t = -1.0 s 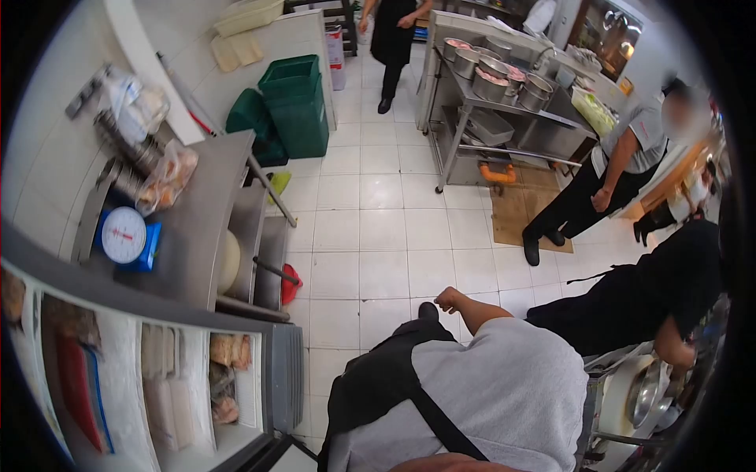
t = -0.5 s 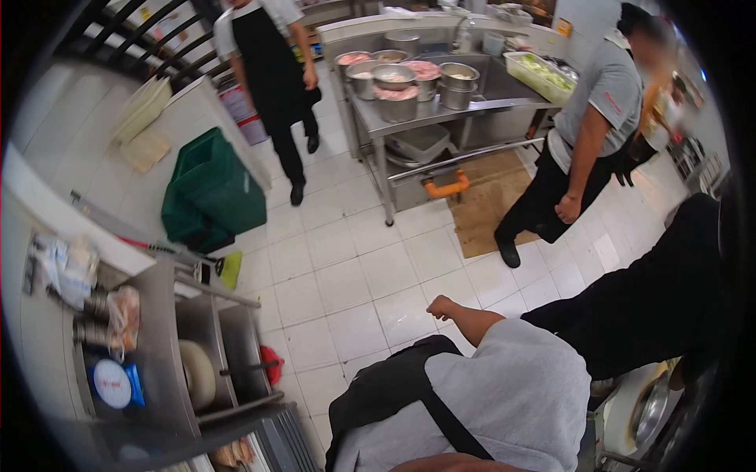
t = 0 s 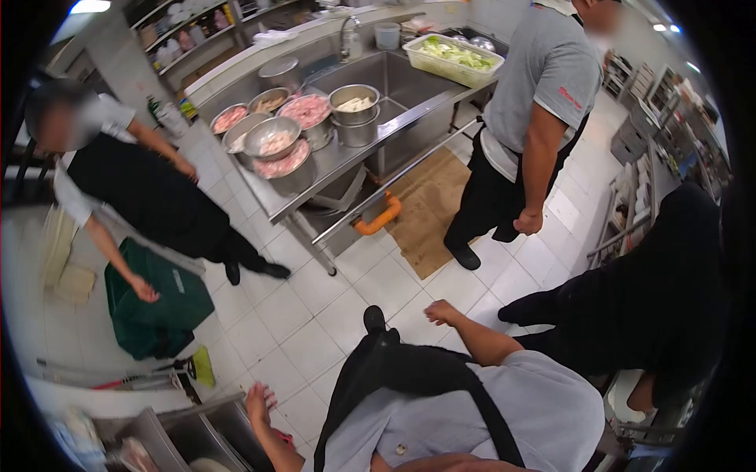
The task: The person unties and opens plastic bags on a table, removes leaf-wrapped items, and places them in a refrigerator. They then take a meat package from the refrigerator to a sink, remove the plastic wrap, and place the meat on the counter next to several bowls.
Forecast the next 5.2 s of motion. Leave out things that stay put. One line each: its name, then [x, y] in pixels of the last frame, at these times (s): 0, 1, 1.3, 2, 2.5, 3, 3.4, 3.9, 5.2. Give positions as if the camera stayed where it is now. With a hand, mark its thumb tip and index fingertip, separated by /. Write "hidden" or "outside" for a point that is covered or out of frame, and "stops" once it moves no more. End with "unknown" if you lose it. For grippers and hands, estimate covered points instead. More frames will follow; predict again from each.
short piece of raw meat: hidden [381, 138] [381, 138] [392, 131] [392, 131] [390, 94] [390, 79] [390, 76] [384, 96]
left hand: [258, 385]/[260, 383] [327, 42]/[322, 45] [308, 83]/[298, 88] [385, 133]/[383, 133] [395, 134]/[391, 138] [381, 99]/[383, 102] [377, 82]/[381, 84] [378, 84]/[382, 87] [378, 101]/[379, 109]
right hand: [423, 311]/[426, 316] [421, 73]/[417, 76] [410, 70]/[406, 74] [408, 122]/[411, 125] [399, 113]/[401, 117] [391, 97]/[390, 101] [391, 83]/[388, 88] [392, 90]/[385, 77] [384, 102]/[383, 101]

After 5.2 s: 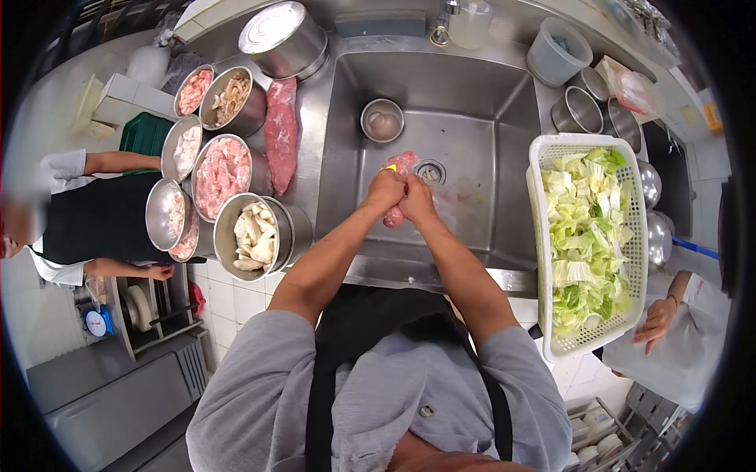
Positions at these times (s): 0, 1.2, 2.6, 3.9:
short piece of raw meat: [397, 189] [390, 195] [433, 191] [445, 152]
left hand: [400, 174]/[397, 181] [390, 185]/[387, 193] [444, 174]/[428, 143] [437, 151]/[443, 158]
right hand: [399, 189]/[405, 183] [388, 215]/[387, 203] [451, 150]/[451, 157] [435, 176]/[446, 161]

